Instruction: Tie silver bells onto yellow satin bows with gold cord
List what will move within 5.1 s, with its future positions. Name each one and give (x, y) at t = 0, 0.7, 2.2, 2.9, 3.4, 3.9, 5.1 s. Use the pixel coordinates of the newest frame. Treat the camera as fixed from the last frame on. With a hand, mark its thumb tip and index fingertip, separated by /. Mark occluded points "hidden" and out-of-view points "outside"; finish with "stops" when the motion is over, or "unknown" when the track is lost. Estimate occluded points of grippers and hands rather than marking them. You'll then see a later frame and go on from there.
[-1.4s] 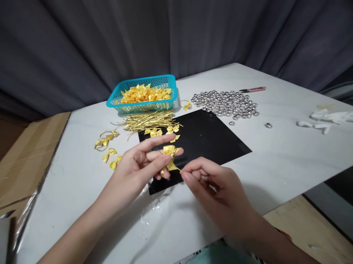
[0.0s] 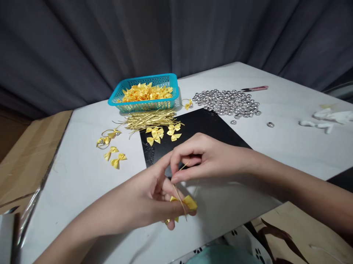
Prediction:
yellow satin bow with gold cord loop and bell: (181, 205) (177, 199) (174, 170) (182, 185) (179, 175) (175, 172) (170, 166)
sewing needle with yellow thread: hidden (178, 198) (171, 153) (183, 169) hidden hidden (161, 154)
left hand: (194, 209)/(192, 163) (191, 200)/(178, 152) (179, 162)/(174, 149) (188, 182)/(180, 159) (188, 183)/(175, 157) (184, 172)/(173, 171) (170, 160)/(164, 139)
right hand: (174, 183)/(176, 177) (179, 183)/(183, 180) (193, 170)/(201, 179) (175, 154)/(176, 155) (176, 171)/(178, 173) (172, 160)/(177, 163) (161, 156)/(164, 158)

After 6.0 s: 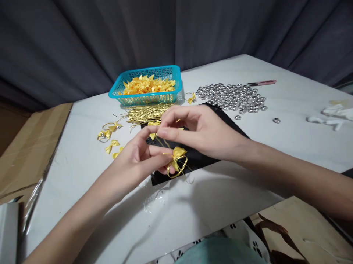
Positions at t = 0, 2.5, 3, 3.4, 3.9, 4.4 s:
yellow satin bow with gold cord loop and bell: (176, 157) (158, 159) (160, 162) (162, 166) (161, 171) (164, 172)
sewing needle with yellow thread: (156, 134) hidden hidden hidden (169, 172) hidden
left hand: (177, 154)/(169, 134) (161, 161)/(163, 153) (162, 165)/(162, 156) (164, 169)/(165, 158) (164, 174)/(166, 163) (167, 176)/(169, 165)

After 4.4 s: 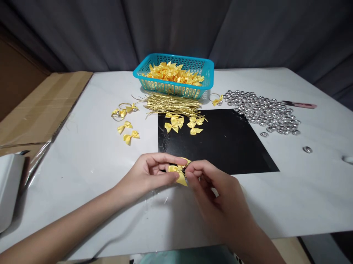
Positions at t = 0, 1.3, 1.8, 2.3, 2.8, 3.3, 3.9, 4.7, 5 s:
right hand: (189, 172)/(186, 179) (185, 172)/(184, 181) (185, 173)/(185, 185) (201, 173)/(198, 168) (185, 170)/(182, 170) (183, 166)/(182, 176) (188, 170)/(189, 181) (186, 171)/(184, 177) (190, 171)/(188, 178)

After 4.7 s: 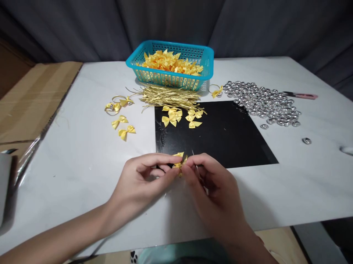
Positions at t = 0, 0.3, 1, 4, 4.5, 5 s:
yellow satin bow with gold cord loop and bell: (180, 163) (178, 162) (178, 163) (168, 158) (164, 155) (171, 163)
sewing needle with yellow thread: (197, 169) (197, 160) (196, 164) hidden hidden hidden
left hand: (179, 170)/(183, 162) (179, 168)/(180, 160) (178, 170)/(181, 162) (173, 164)/(174, 151) (168, 163)/(171, 150) (175, 173)/(180, 154)

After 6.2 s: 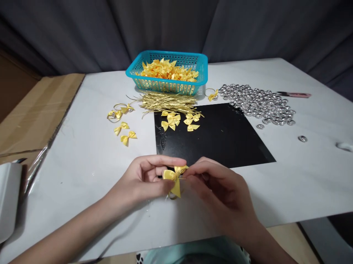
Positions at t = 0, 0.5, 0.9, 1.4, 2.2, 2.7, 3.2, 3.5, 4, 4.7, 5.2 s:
yellow satin bow with gold cord loop and bell: (176, 177) (176, 185) (175, 186) (175, 187) (175, 187) (174, 184) (175, 182) (176, 181) stops
sewing needle with yellow thread: (183, 177) (183, 185) (183, 190) (183, 191) (180, 194) (178, 189) (179, 189) (180, 186) (179, 186) (179, 186) hidden
left hand: (181, 190)/(187, 165) (178, 192)/(188, 170) (177, 195)/(188, 173) (176, 196)/(189, 176) (179, 190)/(187, 177) (180, 189)/(187, 175) (175, 187)/(188, 172) (174, 188)/(188, 171) (175, 186)/(188, 171) (176, 183)/(187, 172) (181, 189)/(189, 169)
right hand: (187, 175)/(184, 180) (186, 184)/(177, 182) (185, 185)/(186, 189) (184, 186)/(182, 186) (186, 189)/(186, 193) (185, 187)/(179, 186) (186, 187)/(183, 188) (187, 183)/(184, 183) (188, 187)/(181, 182) (190, 186)/(184, 188) (191, 185)/(186, 183)

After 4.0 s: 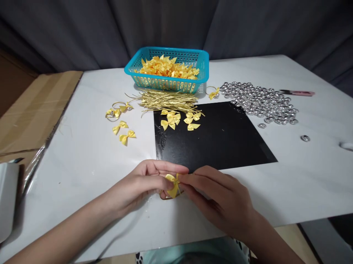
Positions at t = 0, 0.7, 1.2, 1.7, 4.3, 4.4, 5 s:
yellow satin bow with gold cord loop and bell: (175, 183) (177, 182) (177, 181) (177, 182) (174, 168) (176, 171) (180, 174)
left hand: (175, 188)/(188, 172) (176, 185)/(187, 173) (181, 191)/(190, 171) (180, 194)/(189, 172) (175, 172)/(181, 155) (178, 174)/(183, 156) (183, 181)/(187, 162)
right hand: (188, 189)/(181, 184) (190, 188)/(184, 190) (191, 186)/(186, 185) (190, 186)/(181, 180) (262, 165)/(251, 157) (212, 170)/(205, 170) (187, 172)/(190, 184)

